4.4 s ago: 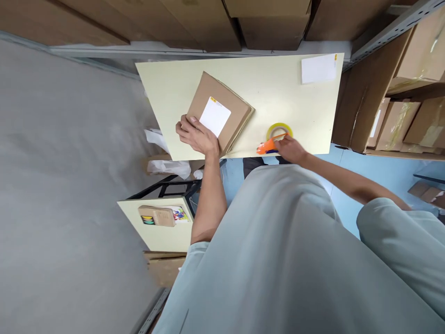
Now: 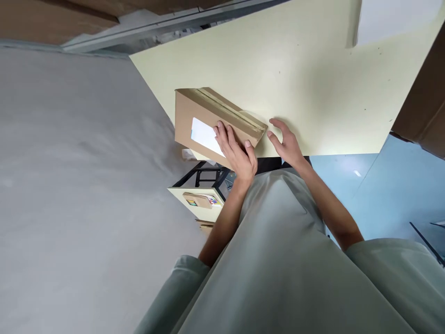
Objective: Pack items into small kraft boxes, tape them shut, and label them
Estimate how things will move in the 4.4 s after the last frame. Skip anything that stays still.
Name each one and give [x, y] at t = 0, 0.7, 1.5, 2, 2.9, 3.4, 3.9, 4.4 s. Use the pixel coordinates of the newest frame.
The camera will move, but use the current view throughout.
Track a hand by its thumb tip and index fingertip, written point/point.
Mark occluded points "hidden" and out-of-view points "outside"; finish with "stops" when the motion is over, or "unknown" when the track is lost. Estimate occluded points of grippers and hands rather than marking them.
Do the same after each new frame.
small kraft box: [216, 125] [214, 123] [212, 122] [211, 125] [221, 137] [236, 112] [297, 114] [307, 77]
left hand: [249, 142]/[227, 123] [249, 140]/[226, 123] [250, 140]/[226, 123] [250, 139]/[226, 121] [195, 96]/[186, 85] [186, 94]/[195, 101] [280, 111]/[262, 108] [269, 122]/[260, 108]
right hand: [266, 130]/[266, 120] [241, 107]/[242, 102] [237, 102]/[241, 107] [233, 107]/[238, 112] [275, 122]/[270, 131] [295, 113]/[295, 97] [310, 101]/[345, 98] [337, 123]/[346, 98]

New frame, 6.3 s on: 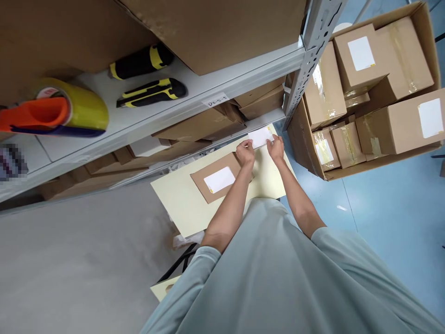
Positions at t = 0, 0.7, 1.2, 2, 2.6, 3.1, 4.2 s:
white shipping label with yellow corner: [261, 137] [259, 141] [275, 131] [298, 129] [213, 182] [176, 221] [68, 320]
left hand: [250, 140]/[252, 141] [261, 147]/[263, 139] [266, 145]/[266, 131] unknown
right hand: [268, 140]/[270, 136] [262, 131]/[262, 133] [282, 121]/[281, 128] [302, 125]/[295, 127] [223, 202]/[219, 191] [158, 261]/[159, 219] [108, 317]/[99, 277]

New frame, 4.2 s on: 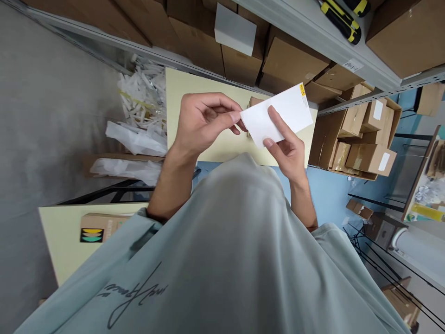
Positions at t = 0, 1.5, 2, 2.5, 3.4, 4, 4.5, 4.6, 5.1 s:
white shipping label with yellow corner: [277, 116] [257, 117] [250, 124] [252, 129] [266, 129] [268, 136] [279, 127] [277, 122] [271, 121]
label backing paper: hidden hidden [182, 104] [36, 47] hidden hidden hidden hidden hidden
left hand: [248, 116]/[242, 118] [257, 140]/[250, 139] [169, 102]/[161, 103] [157, 70]/[149, 71] [263, 133]/[257, 135] [265, 132]/[253, 117] [270, 121]/[259, 124] [268, 116]/[258, 119] [264, 119]/[256, 118]
right hand: [262, 142]/[262, 108] [249, 137]/[252, 136] [268, 136]/[271, 141] [260, 130]/[263, 138] [279, 132]/[273, 132] [288, 140]/[283, 144] [294, 126]/[294, 131] [290, 122]/[291, 127] [281, 122]/[284, 125]

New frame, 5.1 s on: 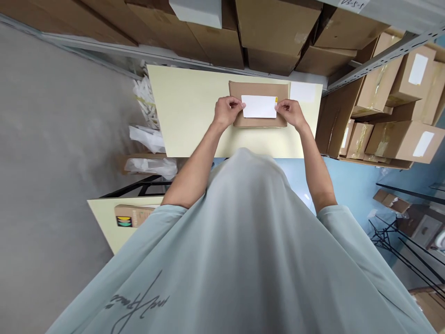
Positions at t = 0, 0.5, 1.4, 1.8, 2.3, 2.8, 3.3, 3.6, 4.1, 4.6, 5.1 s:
small kraft box: [259, 105] [259, 105] [259, 105] [259, 105] [259, 105] [259, 105] [258, 111] [280, 140] [349, 187] [399, 161] [366, 140]
white shipping label with yellow corner: [259, 107] [260, 106] [259, 107] [259, 107] [258, 108] [256, 109] [254, 109] [275, 134] [339, 179] [393, 155] hidden
left hand: [248, 104]/[240, 105] [248, 105]/[241, 105] [250, 98]/[240, 108] [262, 111]/[244, 106] [253, 99]/[248, 92] [247, 117]/[243, 101] [239, 118]/[228, 112] [254, 148]/[247, 137] [316, 180]/[308, 161] [390, 146]/[385, 132] [373, 121]/[365, 119]
right hand: [270, 105]/[276, 109] [271, 106]/[276, 109] [273, 106]/[275, 110] [263, 106]/[272, 108] [268, 102]/[270, 96] [270, 113]/[270, 100] [278, 124]/[280, 114] [295, 152]/[296, 138] [351, 213]/[349, 189] [383, 183]/[374, 170] [358, 157]/[359, 154]

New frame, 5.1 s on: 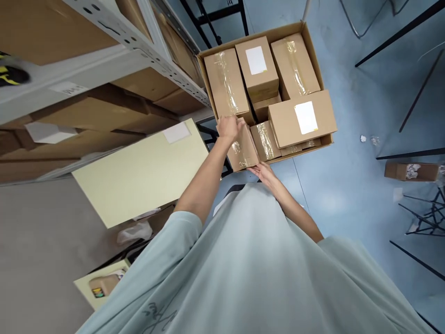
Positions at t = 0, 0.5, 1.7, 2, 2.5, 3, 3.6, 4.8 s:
kraft packet with colorful graphic: [104, 286] [104, 286] [104, 286] [104, 286] [104, 286] [104, 286] [100, 291] [18, 287]
left hand: [242, 122]/[238, 124] [244, 120]/[241, 123] [232, 153]/[232, 144] [199, 176]/[199, 167] [92, 310]/[95, 304] outside [100, 316]/[104, 311] outside/[5, 329]
right hand: [253, 163]/[253, 160] [254, 159]/[253, 157] [258, 150]/[260, 150] [221, 159]/[226, 151] [82, 303]/[95, 276] outside [89, 307]/[90, 300] outside/[7, 307]

